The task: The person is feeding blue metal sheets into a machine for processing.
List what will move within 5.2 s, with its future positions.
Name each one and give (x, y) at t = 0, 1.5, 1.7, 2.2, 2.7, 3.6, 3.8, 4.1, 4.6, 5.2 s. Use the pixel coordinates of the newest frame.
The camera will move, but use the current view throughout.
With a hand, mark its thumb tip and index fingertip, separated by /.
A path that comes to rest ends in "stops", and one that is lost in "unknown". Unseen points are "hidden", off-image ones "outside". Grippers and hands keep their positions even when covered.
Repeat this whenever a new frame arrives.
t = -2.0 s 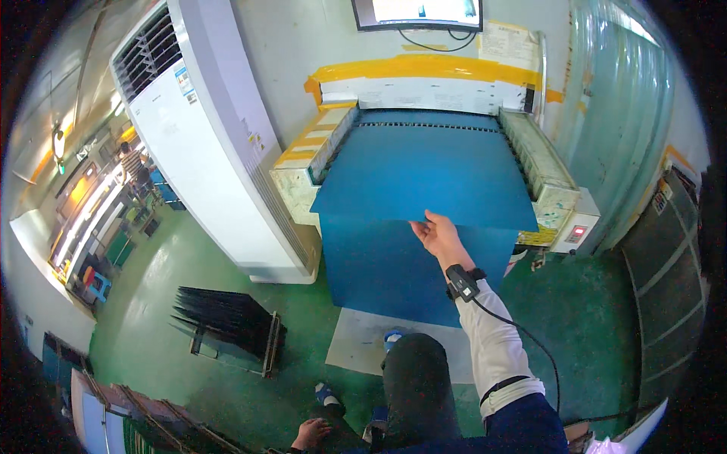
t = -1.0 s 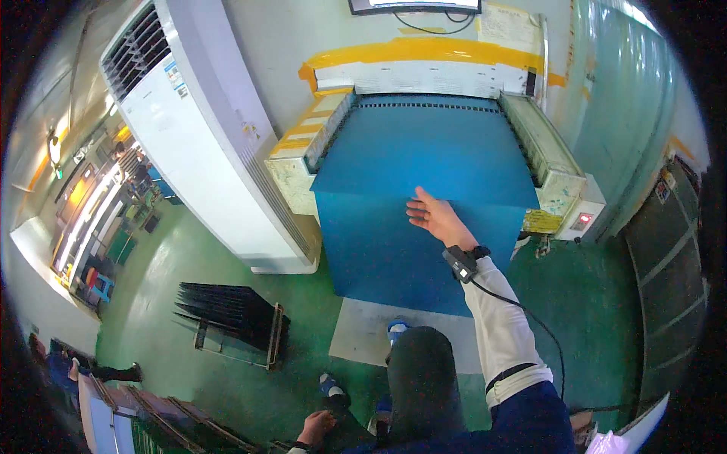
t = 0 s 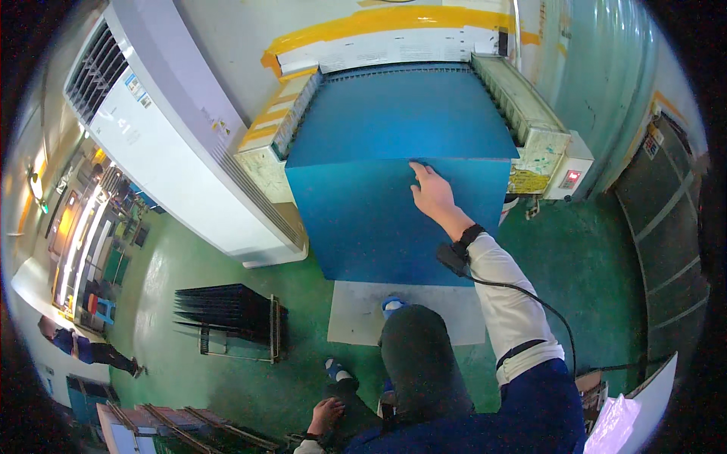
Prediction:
blue metal sheet: (396, 222) (387, 239) (386, 242) (368, 250) stops
right hand: (416, 186)/(416, 164) (398, 203)/(400, 193) (388, 214)/(391, 204) (387, 220)/(385, 197) stops

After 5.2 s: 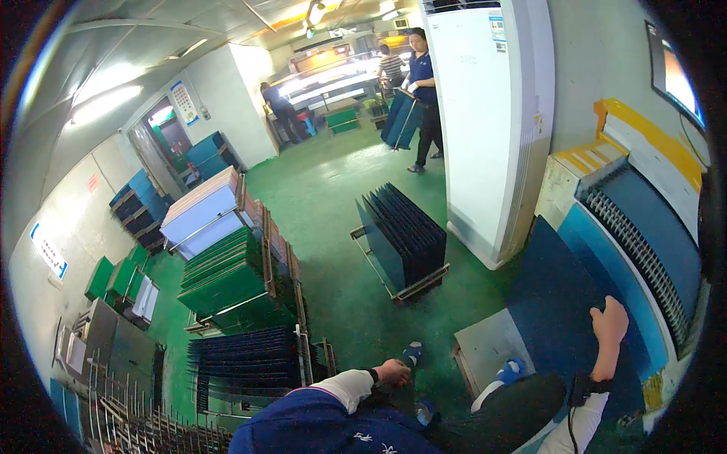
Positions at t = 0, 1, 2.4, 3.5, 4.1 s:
blue metal sheet: (565, 317) (609, 285) (632, 269) (633, 283) (637, 276)
left hand: (410, 370)/(408, 374) (408, 364)/(409, 370) (397, 360)/(402, 368) (402, 364)/(403, 367) (397, 360)/(402, 371)
right hand: (597, 312)/(611, 298) (653, 323)/(664, 316) (614, 337)/(612, 337) (609, 338)/(607, 342) (614, 324)/(612, 326)

